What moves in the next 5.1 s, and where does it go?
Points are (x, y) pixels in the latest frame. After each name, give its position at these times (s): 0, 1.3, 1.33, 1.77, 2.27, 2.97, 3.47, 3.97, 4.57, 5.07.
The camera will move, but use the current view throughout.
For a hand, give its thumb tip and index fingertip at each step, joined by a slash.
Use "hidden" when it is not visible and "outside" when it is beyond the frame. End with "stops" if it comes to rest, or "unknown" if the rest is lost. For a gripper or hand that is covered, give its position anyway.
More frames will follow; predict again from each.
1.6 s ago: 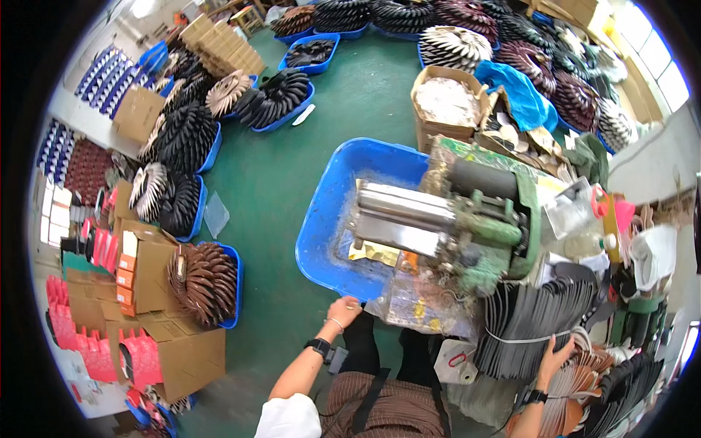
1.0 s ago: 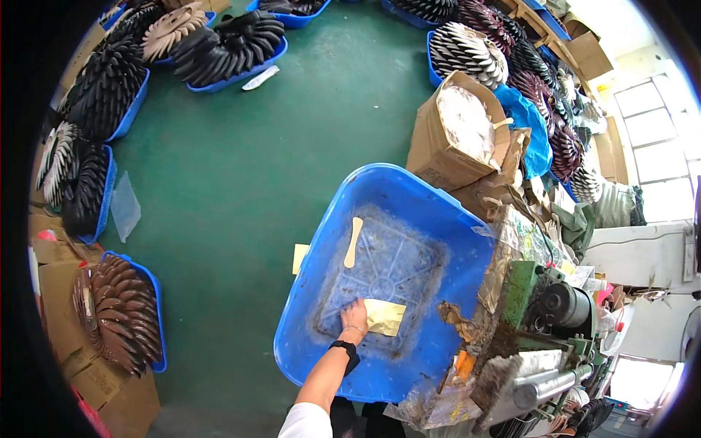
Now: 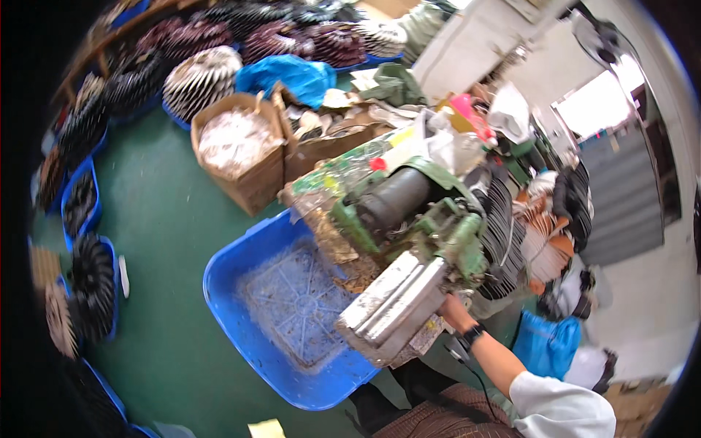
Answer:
tied bundle of black insoles: (498, 235) (498, 235) (498, 235) (484, 245) (478, 247) (483, 243) stops
stack of black insoles: hidden hidden hidden hidden hidden (496, 216) (560, 238) (490, 370) (436, 397) (384, 403)
left hand: (276, 434)/(258, 433) (501, 265)/(503, 250) (499, 255)/(500, 239) (471, 236)/(464, 222) (467, 239)/(461, 230) (484, 241)/(482, 227) (580, 275)/(525, 233) (529, 390)/(416, 420) (476, 423)/outside (414, 432)/(324, 428)
right hand: (435, 291)/(432, 286) (503, 237)/(503, 220) (500, 234)/(506, 214) (484, 236)/(501, 199) (478, 231)/(497, 197) (530, 242)/(543, 196) (581, 252)/(549, 219) (531, 390)/(511, 335) (483, 398)/(480, 369) (480, 370)/(480, 356)

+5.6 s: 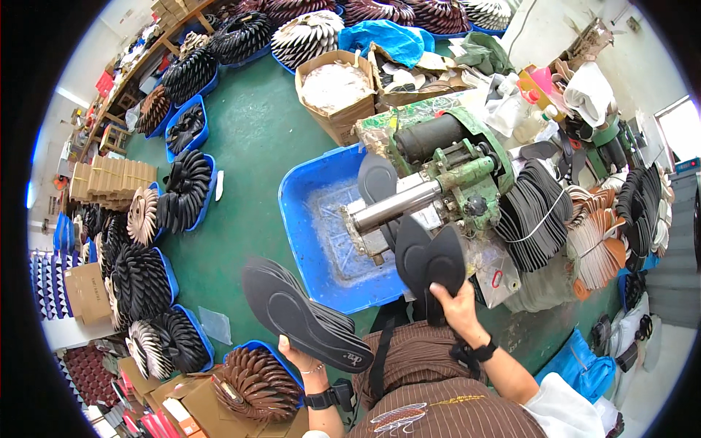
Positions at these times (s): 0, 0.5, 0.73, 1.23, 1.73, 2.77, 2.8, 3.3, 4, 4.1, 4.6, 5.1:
stack of black insoles: (301, 314) (334, 308) (342, 293) (329, 301) (345, 305) (323, 300) (322, 298) (332, 307) (362, 289) (360, 289) (321, 307) (331, 313)
small bunch of black insoles: (429, 263) (416, 255) (383, 192) hidden hidden hidden hidden hidden hidden hidden hidden hidden
small bunch of black insoles: hidden hidden hidden (426, 283) (411, 255) hidden hidden hidden hidden hidden hidden hidden
small bunch of black insoles: hidden hidden hidden hidden hidden (424, 273) (423, 264) (418, 241) hidden hidden hidden hidden
small bunch of black insoles: hidden hidden hidden hidden hidden hidden hidden hidden hidden hidden (419, 268) (417, 239)
left hand: (281, 334)/(294, 305) (327, 337)/(310, 306) (362, 324)/(300, 301) (339, 324)/(295, 305) (349, 333)/(308, 305) (339, 318)/(296, 300) (336, 319)/(299, 299) (335, 327)/(315, 304) (378, 320)/(333, 297) (378, 318)/(338, 294) (324, 327)/(310, 307) (311, 338)/(334, 310)
right hand: (432, 281)/(436, 262) (411, 252)/(408, 252) (378, 332)/(384, 292) (430, 304)/(435, 275) (409, 252)/(406, 252) (431, 296)/(435, 269) (429, 286)/(434, 259) (420, 270)/(421, 246) (385, 324)/(399, 286) (389, 320)/(399, 282) (426, 280)/(429, 256) (421, 265)/(422, 239)

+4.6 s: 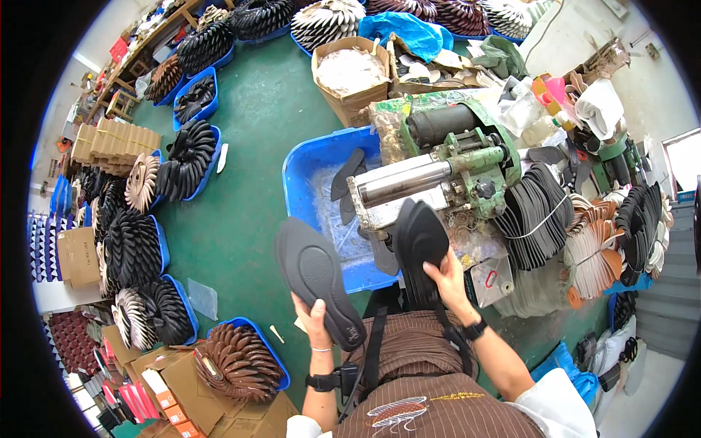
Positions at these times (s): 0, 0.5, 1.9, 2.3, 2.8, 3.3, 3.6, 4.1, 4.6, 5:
stack of black insoles: (317, 279) (327, 286) (327, 284) (339, 282) (354, 276) (360, 275) (362, 275) (364, 272) (355, 273) (356, 274)
small bunch of black insoles: (421, 250) (422, 220) hidden hidden hidden hidden hidden hidden hidden hidden
small bunch of black insoles: hidden hidden (422, 243) (417, 234) (404, 193) hidden hidden hidden hidden hidden
black insole: hidden hidden hidden hidden hidden hidden hidden hidden (411, 263) (391, 152)
left hand: (318, 299)/(305, 279) (303, 309)/(329, 284) (319, 301)/(333, 280) (336, 309)/(338, 280) (371, 305)/(357, 273) (387, 297)/(370, 270) (381, 294)/(371, 269) (374, 290)/(368, 269) (356, 283)/(368, 266) (352, 284)/(367, 266)
right hand: (426, 263)/(432, 238) (423, 246)/(427, 221) (425, 261)/(431, 235) (421, 249)/(425, 225) (400, 257)/(397, 260) (402, 272)/(408, 272) (408, 247)/(407, 244) (396, 271)/(407, 275) (413, 255)/(412, 254) (413, 251)/(419, 258)

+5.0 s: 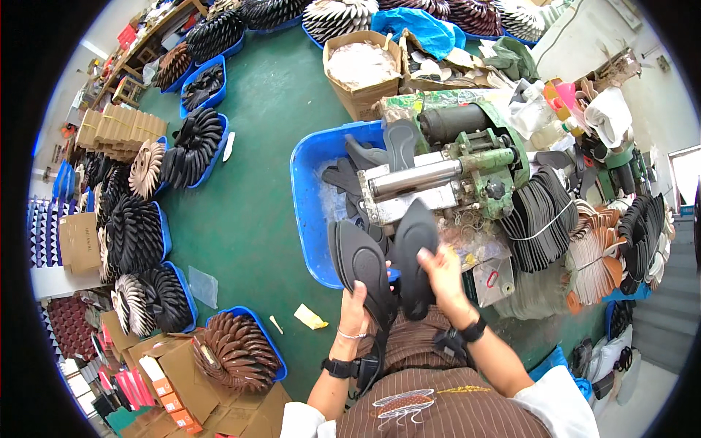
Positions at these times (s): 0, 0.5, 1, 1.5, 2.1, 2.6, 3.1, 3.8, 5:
tied bundle of black insoles: (540, 219) (540, 219) (540, 219) (540, 219) (540, 219) (531, 218) (533, 218) (527, 230) (540, 222)
stack of black insoles: (361, 268) (356, 269) (384, 258) (371, 264) hidden hidden hidden hidden hidden
stack of black insoles: hidden hidden hidden hidden hidden hidden hidden (576, 190) (385, 253)
black insole: (415, 257) (395, 155) hidden hidden hidden hidden hidden hidden hidden
black insole: hidden (423, 239) (387, 165) hidden hidden hidden hidden hidden hidden
left hand: (357, 278)/(373, 261) (351, 272)/(369, 260) (365, 270)/(385, 256) (358, 269)/(364, 257) (383, 274)/(378, 258) (514, 261)/(518, 241) (512, 237)/(511, 212) (520, 234)/(517, 209) (406, 296)/(343, 261)
right hand: (418, 248)/(424, 255) (427, 241)/(433, 242) (406, 268)/(406, 254) (422, 229)/(424, 222) (434, 266)/(433, 263) (536, 217)/(556, 199) (517, 233)/(542, 196) (569, 197)/(591, 188) (413, 298)/(433, 256)

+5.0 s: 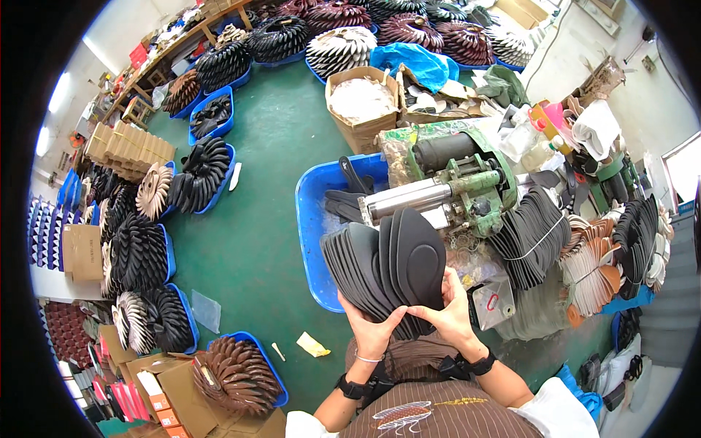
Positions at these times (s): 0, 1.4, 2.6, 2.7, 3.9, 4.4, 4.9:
stack of black insoles: (383, 268) (339, 289) (335, 299) (337, 299) (350, 288) (351, 282) (360, 282)
black insole: hidden hidden hidden hidden (414, 266) (390, 174) hidden
black insole: hidden hidden hidden hidden hidden (417, 262) (385, 189)
left hand: (404, 307)/(345, 278) (340, 311)/(317, 283) (311, 317)/(345, 283) (316, 318)/(349, 286) (348, 306)/(352, 282) (372, 299)/(355, 273) (376, 298)/(362, 273)
right hand: (410, 309)/(428, 270) (414, 245)/(412, 240) (409, 286)/(408, 268) (411, 280)/(410, 267) (415, 276)/(414, 257) (416, 271)/(419, 270) (428, 250)/(427, 252)

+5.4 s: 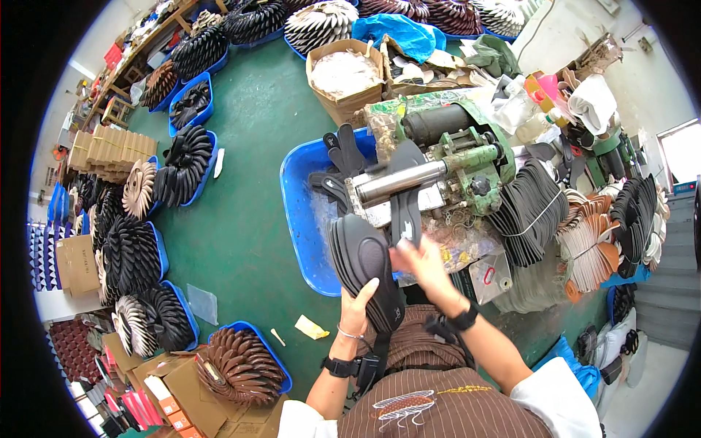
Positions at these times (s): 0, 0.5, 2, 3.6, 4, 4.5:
tied bundle of black insoles: (528, 214) (528, 214) (528, 214) (564, 211) (592, 205) (595, 205)
left hand: (373, 282)/(364, 260) (367, 276)/(365, 259) (360, 262)/(370, 254) (512, 241)/(501, 226) (554, 229)/(543, 200) (561, 231)/(546, 200)
right hand: (403, 244)/(404, 243) (398, 264)/(407, 269) (418, 247)/(418, 247) (546, 232)/(557, 203) (578, 221)/(588, 206) (575, 219)/(595, 202)

